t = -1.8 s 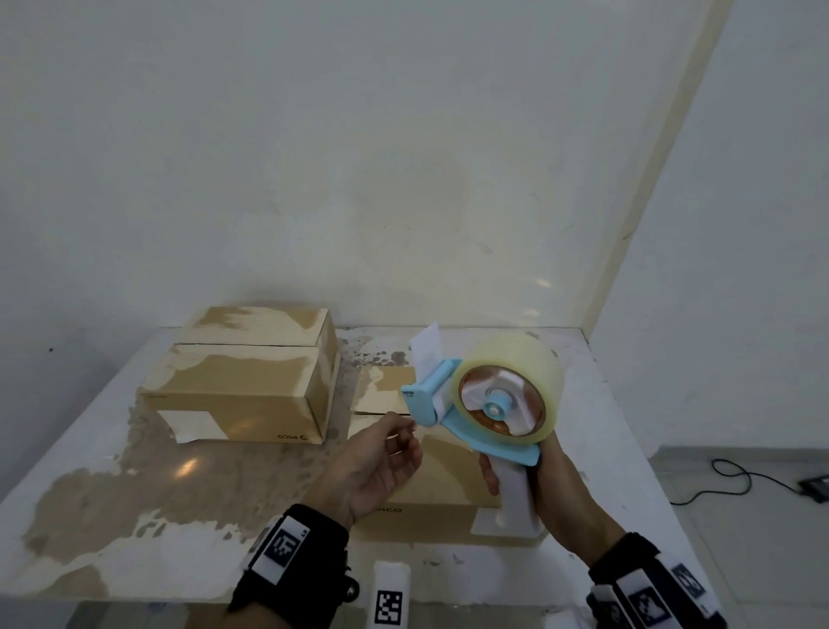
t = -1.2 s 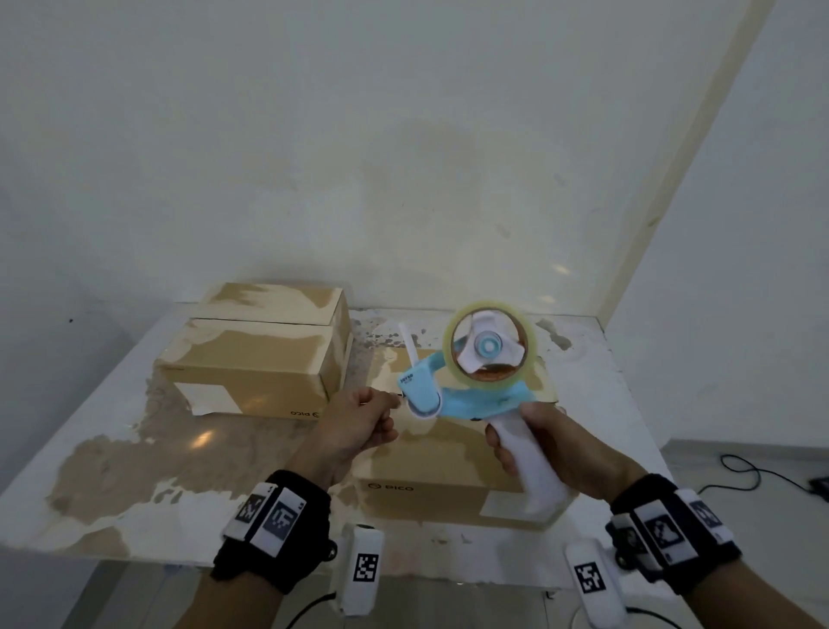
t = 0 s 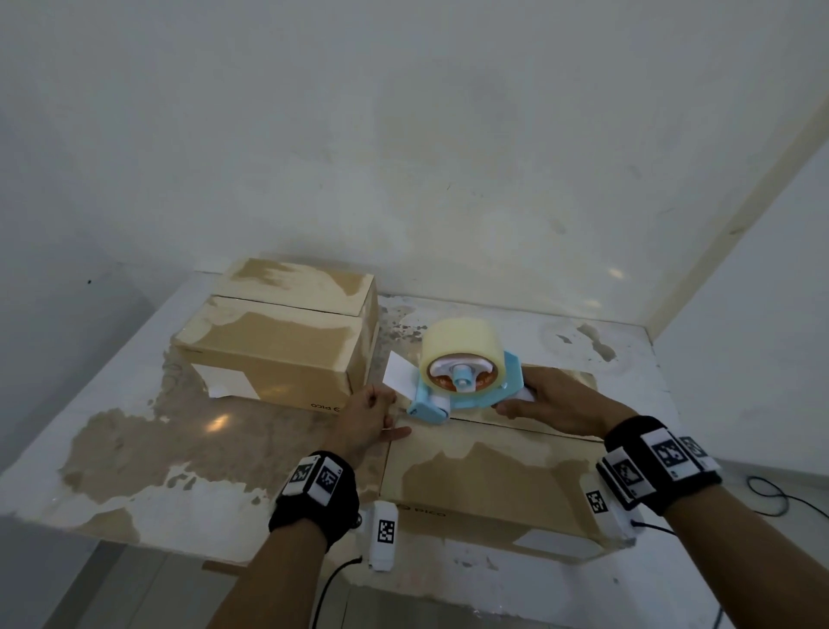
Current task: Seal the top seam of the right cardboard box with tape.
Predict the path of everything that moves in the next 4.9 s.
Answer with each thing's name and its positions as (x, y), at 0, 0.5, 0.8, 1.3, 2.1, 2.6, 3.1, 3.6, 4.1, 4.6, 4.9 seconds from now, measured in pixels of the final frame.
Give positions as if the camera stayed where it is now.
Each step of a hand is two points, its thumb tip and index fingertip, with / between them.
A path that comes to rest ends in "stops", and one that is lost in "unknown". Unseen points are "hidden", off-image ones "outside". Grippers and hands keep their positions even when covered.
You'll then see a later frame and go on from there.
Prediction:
blue tape dispenser with tape roll: (461, 380) (459, 386) (459, 385) (456, 381) (451, 383) (484, 386) (547, 405) (558, 408) (603, 417) (671, 439) (672, 443)
left hand: (388, 389)/(395, 400) (389, 395)/(387, 412) (391, 396)/(391, 415) (398, 417)/(399, 392) (392, 410)/(402, 400) (401, 400)/(407, 391) (431, 407)/(419, 375) (470, 426)/(472, 394) (548, 458)/(545, 421) (545, 459)/(539, 419) (608, 471)/(600, 428)
right hand: (499, 406)/(493, 396) (499, 407)/(489, 391) (498, 408)/(487, 390) (495, 402)/(484, 390) (494, 407)/(493, 395) (528, 414)/(521, 398) (588, 445)/(583, 425) (605, 443)/(611, 428) (657, 445)/(677, 441) (719, 470)/(730, 468) (705, 479)/(707, 470)

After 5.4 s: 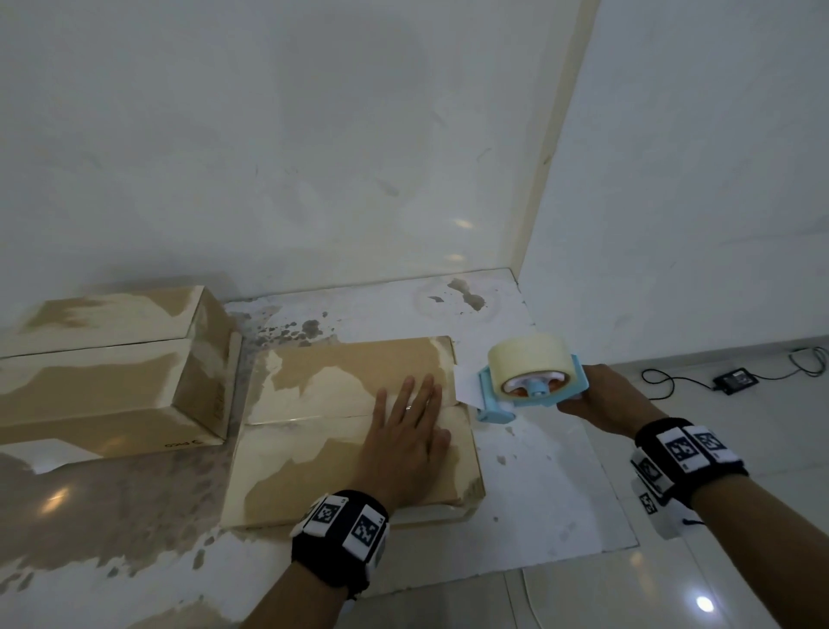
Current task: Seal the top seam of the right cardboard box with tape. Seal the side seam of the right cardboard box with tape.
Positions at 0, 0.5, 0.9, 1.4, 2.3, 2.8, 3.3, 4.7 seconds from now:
blue tape dispenser with tape roll: (530, 383) (564, 401) (583, 373) (604, 360) (547, 388) (518, 369) (514, 368) (519, 415)
left hand: (443, 429)/(435, 384) (445, 434)/(440, 392) (467, 432)/(473, 407) (493, 346)/(505, 383) (462, 327)/(456, 342) (451, 328)/(439, 335) (453, 337)/(458, 346) (427, 341)/(437, 361)
right hand: (562, 405)/(564, 396) (600, 430)/(614, 432) (575, 421)/(585, 431) (569, 409)/(581, 428) (512, 435)/(500, 471) (480, 412)/(481, 424) (476, 415)/(477, 434) (484, 468)/(487, 469)

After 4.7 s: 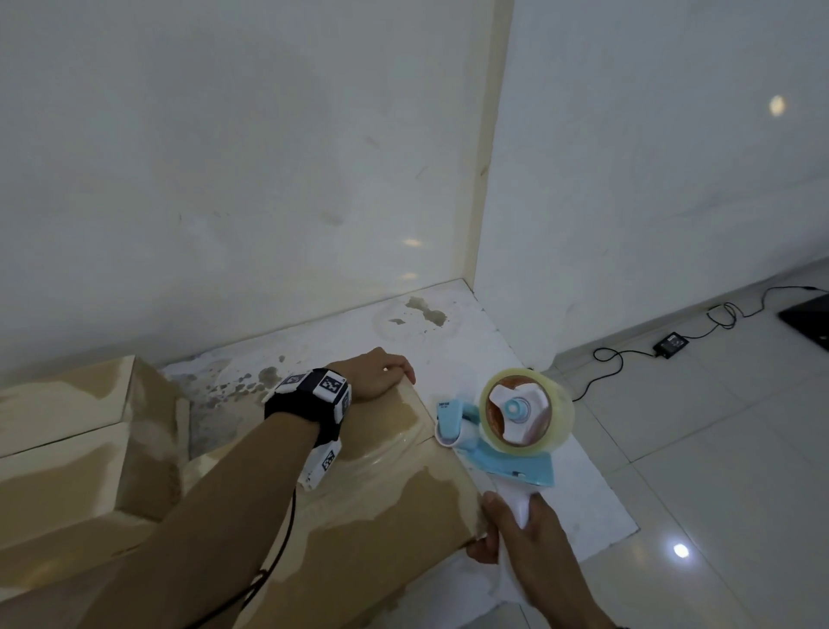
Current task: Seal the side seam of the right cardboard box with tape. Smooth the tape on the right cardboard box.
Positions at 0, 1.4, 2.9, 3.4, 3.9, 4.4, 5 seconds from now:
blue tape dispenser with tape roll: (512, 432) (565, 499) (630, 585) (638, 519) (543, 449) (337, 479) (92, 614)
left hand: (402, 372)/(415, 390) (461, 479)/(467, 474) (494, 539)/(500, 536) (489, 581)/(486, 561) (483, 582)/(497, 522) (340, 519)/(355, 502) outside/(152, 614)
right hand: (489, 496)/(492, 497) (563, 581)/(575, 625) outside (638, 594)/outside (578, 525)/(561, 564) (367, 570)/(382, 551) (202, 485)/(207, 525)

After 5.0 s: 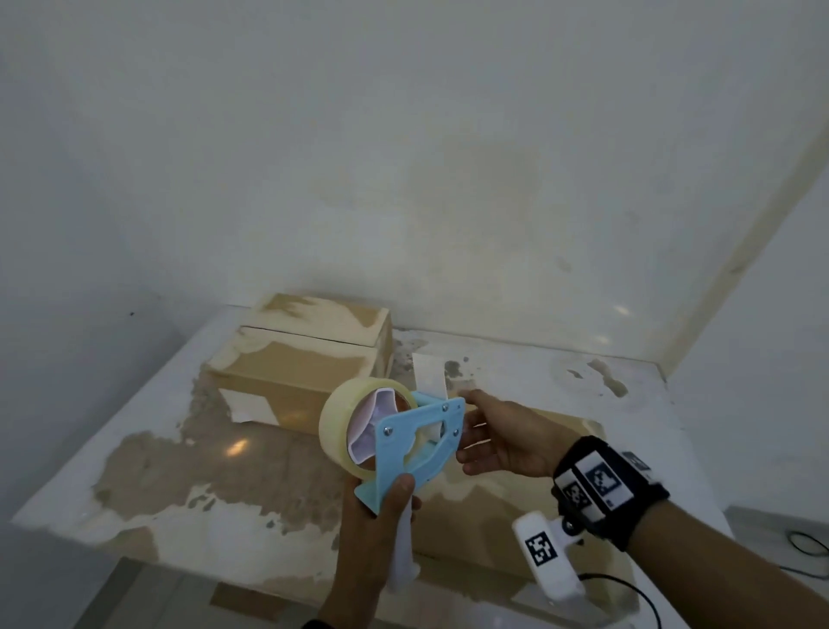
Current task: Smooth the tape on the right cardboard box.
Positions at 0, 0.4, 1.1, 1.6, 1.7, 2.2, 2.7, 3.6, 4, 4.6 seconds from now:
blue tape dispenser with tape roll: (391, 438) (361, 423) (351, 428) (354, 430) (354, 429) (359, 428) (360, 430) (326, 516) (301, 591) (328, 579)
left hand: (410, 484)/(404, 464) (377, 462)/(383, 462) (371, 438)/(386, 456) (374, 434)/(394, 454) (376, 433)/(395, 454) (378, 435)/(398, 456) (377, 435)/(398, 456) (333, 538)/(363, 561) (305, 626)/(330, 628) (332, 625)/outside
right hand: (454, 404)/(449, 431) (426, 397)/(423, 419) (411, 372)/(420, 382) (428, 384)/(440, 388) (432, 382)/(440, 383) (429, 378)/(430, 384) (432, 390)/(419, 397) (431, 393)/(422, 404) stops

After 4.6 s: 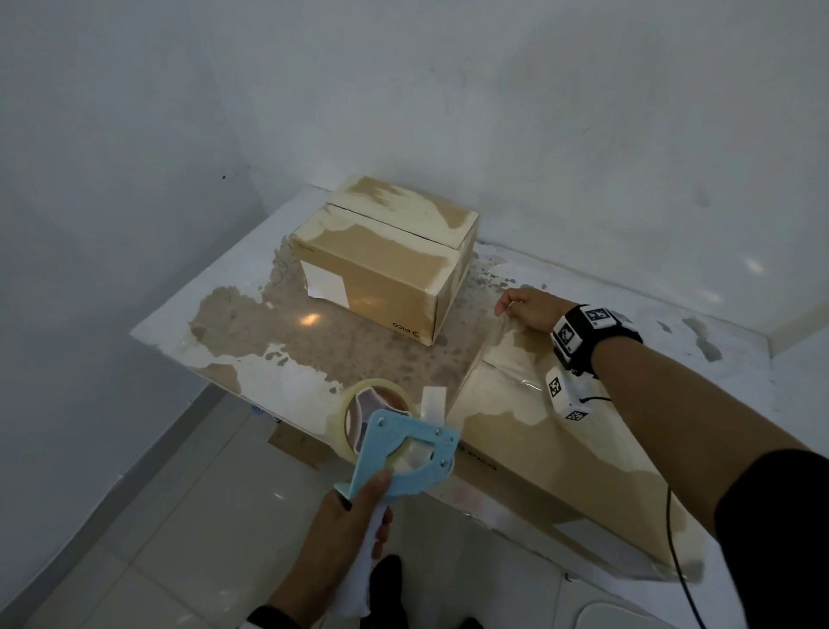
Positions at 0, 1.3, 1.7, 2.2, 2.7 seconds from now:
blue tape dispenser with tape roll: (391, 444) (374, 369) (363, 363) (354, 370) hidden
left hand: (392, 479)/(394, 509) (374, 395)/(404, 391) (361, 389)/(385, 383) (356, 391)/(377, 398) unknown
right hand: (512, 307)/(498, 318) (461, 402)/(448, 398) (442, 438)/(438, 428) (431, 428)/(435, 400) unknown

